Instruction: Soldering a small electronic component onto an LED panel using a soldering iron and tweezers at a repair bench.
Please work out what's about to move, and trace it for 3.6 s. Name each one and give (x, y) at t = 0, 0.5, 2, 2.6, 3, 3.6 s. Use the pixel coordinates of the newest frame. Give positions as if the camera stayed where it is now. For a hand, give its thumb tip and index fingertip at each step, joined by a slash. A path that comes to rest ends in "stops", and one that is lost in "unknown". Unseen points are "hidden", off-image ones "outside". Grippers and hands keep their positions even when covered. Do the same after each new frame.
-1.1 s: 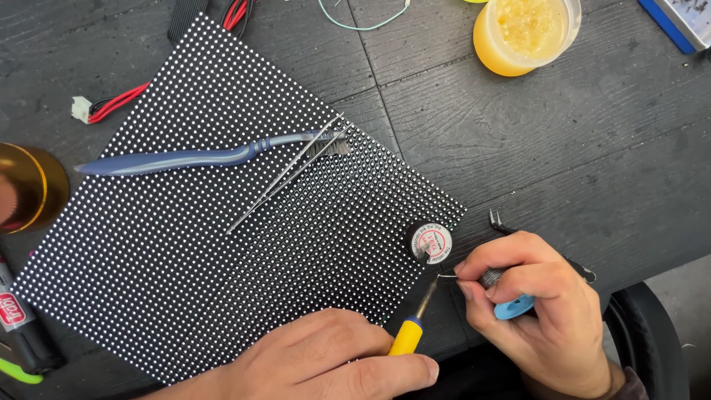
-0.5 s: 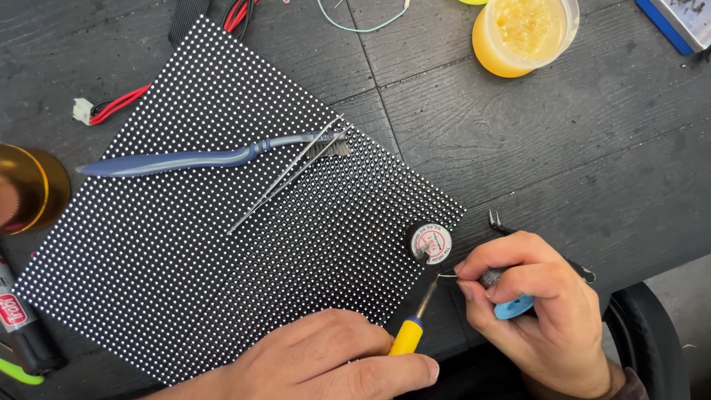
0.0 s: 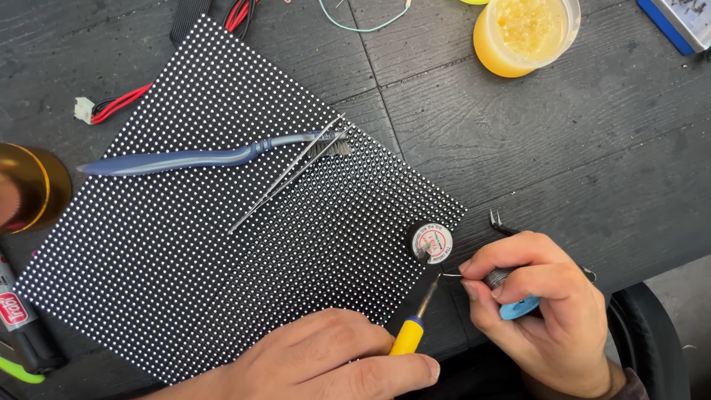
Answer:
yellow and blue soldering iron: (409, 336) (409, 337) (411, 338) (412, 342) outside outside
blue spool of solder wire: (512, 300) (509, 300) (511, 303) (518, 306) (546, 317) (611, 254)
left hand: (389, 395)/(427, 370) (389, 397)/(427, 372) (393, 396)/(431, 371) outside/(431, 376) outside outside
right hand: (468, 283)/(507, 298) (465, 286)/(503, 299) (464, 286)/(502, 304) (470, 288)/(509, 302) (498, 309)/(548, 300) (541, 248)/(563, 205)

